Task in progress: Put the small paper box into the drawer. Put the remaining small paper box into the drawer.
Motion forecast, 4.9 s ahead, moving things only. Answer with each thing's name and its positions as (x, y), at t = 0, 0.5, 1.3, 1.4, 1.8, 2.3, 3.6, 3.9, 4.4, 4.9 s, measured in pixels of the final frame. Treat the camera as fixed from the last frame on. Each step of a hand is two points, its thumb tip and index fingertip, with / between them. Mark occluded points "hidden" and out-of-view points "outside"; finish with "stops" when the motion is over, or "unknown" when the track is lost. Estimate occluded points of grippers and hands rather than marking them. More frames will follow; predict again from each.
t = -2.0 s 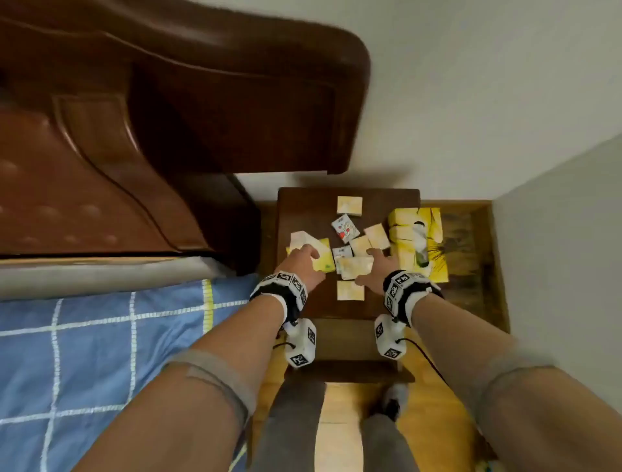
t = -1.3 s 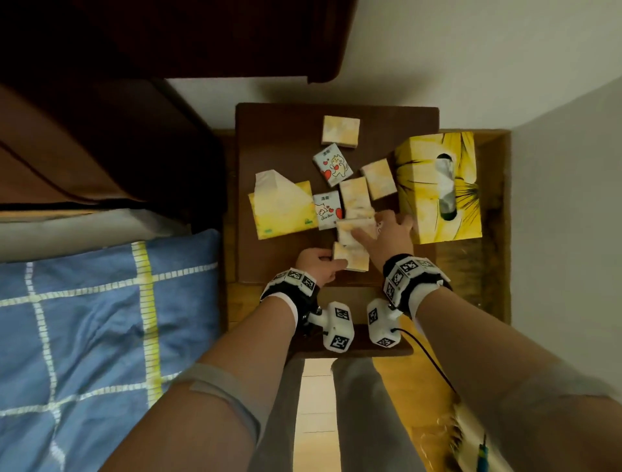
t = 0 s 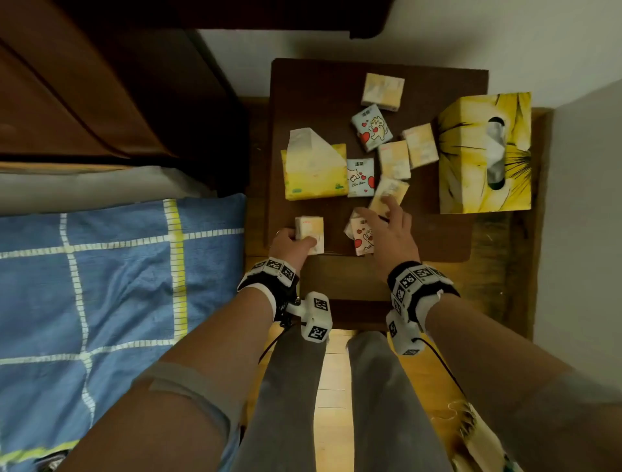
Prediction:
small yellow tissue packet: (310, 235) (310, 264) (318, 295) stops
small yellow tissue packet: (352, 227) (356, 238) (342, 280) (342, 282) (344, 293) (348, 288) stops
small pinkish cartoon tissue packet: (363, 236) (367, 249) (352, 284) (349, 283) (346, 281) (343, 278) (330, 288) stops
small yellow tissue packet: (390, 194) (390, 194) (390, 194) (390, 194) (390, 194) (390, 194) (390, 194) (390, 194) (383, 194) (398, 220)
small blue cartoon tissue packet: (361, 177) (361, 177) (361, 177) (361, 177) (361, 177) (361, 177) (361, 177) (361, 177) (361, 177) (375, 188)
left hand: (315, 239)/(301, 233) (313, 269)/(303, 263) (320, 297)/(309, 282) (308, 290)/(302, 284) (297, 292)/(292, 283) (299, 287)/(292, 278) (301, 288)/(293, 276) (301, 288)/(292, 278) (352, 207)/(357, 178) (365, 208)/(371, 163)
right hand: (376, 254)/(361, 209) (363, 261)/(369, 232) (335, 289)/(347, 271) (334, 288)/(346, 272) (333, 288)/(347, 271) (338, 286)/(352, 267) (352, 289)/(359, 281) (358, 285)/(363, 271) (379, 217)/(391, 175) (387, 240)/(404, 206)

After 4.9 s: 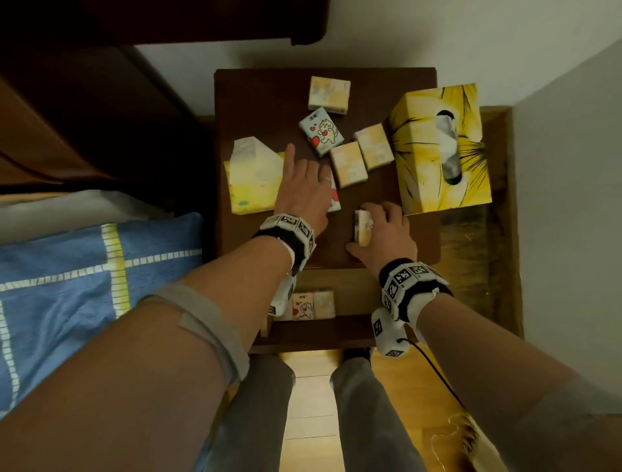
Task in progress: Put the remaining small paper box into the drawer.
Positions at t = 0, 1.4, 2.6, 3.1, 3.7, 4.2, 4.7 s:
small yellow tissue packet: (363, 227) (299, 308) stops
small blue cartoon tissue packet: (332, 195) (281, 311) stops
small yellow tissue packet: (349, 164) hidden (343, 159) (347, 167) (302, 314) (286, 284) (272, 282)
small yellow tissue packet: (374, 146) hidden (371, 143) (365, 154) (325, 228) (299, 275) (309, 278)
small blue cartoon tissue packet: (321, 131) hidden (330, 133) (341, 127) (260, 292) (252, 309) (258, 302)
small yellow tissue packet: (329, 94) (329, 94) (329, 94) (329, 96) (230, 266) (229, 298) (236, 291)
left hand: (322, 216)/(322, 169) (255, 321)/(265, 286) (313, 147)/(333, 106) (340, 150)/(335, 113) (279, 305)/(246, 271) (265, 319)/(240, 302) (270, 309)/(247, 293)
right hand: (350, 248)/(364, 211) (295, 314)/(292, 294) (328, 182)/(353, 144) (334, 187)/(357, 157) (294, 321)/(307, 291) (280, 288)/(294, 268) (308, 287)/(303, 276)

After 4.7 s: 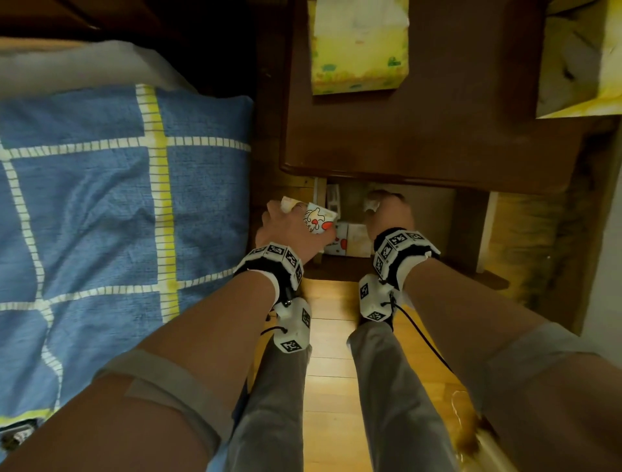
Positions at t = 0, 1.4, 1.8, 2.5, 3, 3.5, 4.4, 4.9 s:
small yellow tissue packet: (333, 199) (333, 199) (333, 197) (343, 206) (340, 199) stops
small yellow tissue packet: (372, 204) (359, 206) hidden hidden hidden (365, 195) (358, 202) (368, 199)
small blue cartoon tissue packet: (319, 219) (323, 219) (323, 218) (321, 218) (321, 217) (321, 216) (323, 223) (358, 236)
small yellow tissue packet: (291, 205) (295, 203) (294, 203) (294, 202) (294, 203) (294, 201) (294, 205) (321, 213)
left hand: (335, 228)/(303, 209) (339, 228)/(307, 208) (337, 227)/(306, 211) (338, 228)/(307, 210) (338, 227)/(307, 208) (338, 227)/(306, 210) (339, 232)/(307, 213) (352, 226)/(333, 218)
right hand: (375, 212)/(368, 199) (368, 213)/(365, 198) (351, 208)/(337, 186) (347, 206)/(344, 202) (358, 202)/(365, 202) (350, 205)/(365, 191) (350, 219)/(352, 184) (352, 226)/(352, 221)

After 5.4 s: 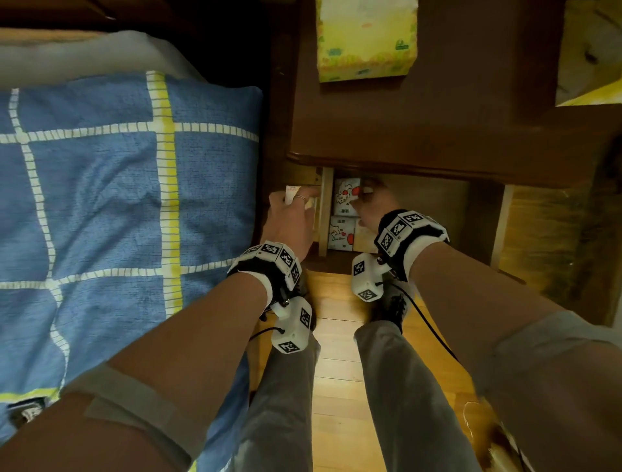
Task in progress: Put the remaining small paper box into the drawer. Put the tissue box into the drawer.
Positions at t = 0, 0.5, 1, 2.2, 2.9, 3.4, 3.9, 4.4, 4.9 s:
small yellow tissue packet: (297, 196) (341, 206) (375, 196) (380, 192) (380, 192) hidden hidden hidden hidden
soft yellow tissue pack: (367, 37) (367, 37) (367, 37) (375, 7) (410, 99) (389, 223) (353, 222) (358, 220) (381, 225)
left hand: (310, 207)/(318, 191) (334, 216)/(337, 179) (337, 204)/(328, 183) (326, 48)/outside (351, 122)/(373, 114) (319, 224)/(325, 213) (311, 225)/(312, 209) (339, 237)/(346, 241) (360, 214)/(373, 208)
right hand: (357, 201)/(358, 191) (350, 205)/(350, 200) (381, 200)/(390, 200) (409, 70)/(416, 49) (433, 78)/(461, 80) (392, 222)/(413, 218) (368, 232)/(376, 226) (374, 227)/(374, 214) (425, 202)/(420, 203)

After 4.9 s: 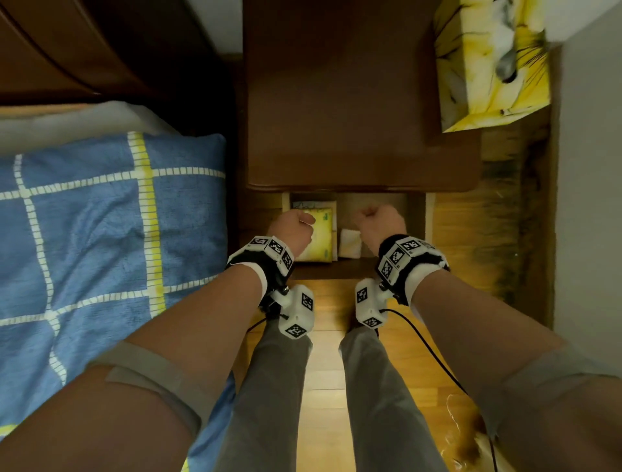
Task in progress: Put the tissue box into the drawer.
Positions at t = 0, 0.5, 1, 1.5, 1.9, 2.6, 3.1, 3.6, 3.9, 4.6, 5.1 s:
yellow floral tissue box: (494, 58) (509, 43) (461, 129) (420, 234) (393, 262) (396, 224) (397, 225) (389, 223) (389, 225) (395, 227) hidden
wooden nightstand drawer: (356, 236) (356, 236) (356, 236) (356, 236) (356, 236) (356, 236) (356, 236) (356, 236) (356, 236) (361, 235) (368, 192)
left hand: (306, 229)/(317, 223) (371, 150)/(383, 149) (422, 169)/(422, 171) (392, 215)/(374, 252) (380, 257)/(366, 269) (373, 244)/(379, 227) (371, 261)/(366, 236) (324, 226)/(334, 226) (309, 235)/(318, 228) (348, 202)/(331, 170) (342, 179)/(333, 165)
right hand: (356, 215)/(355, 216) (464, 118)/(501, 73) (456, 159)/(491, 165) (418, 257)/(450, 251) (401, 269)/(430, 268) (412, 219)/(429, 225) (409, 242)/(428, 234) (370, 250)/(379, 232) (375, 258)/(389, 244) (383, 257)/(378, 267) (412, 179)/(399, 196)

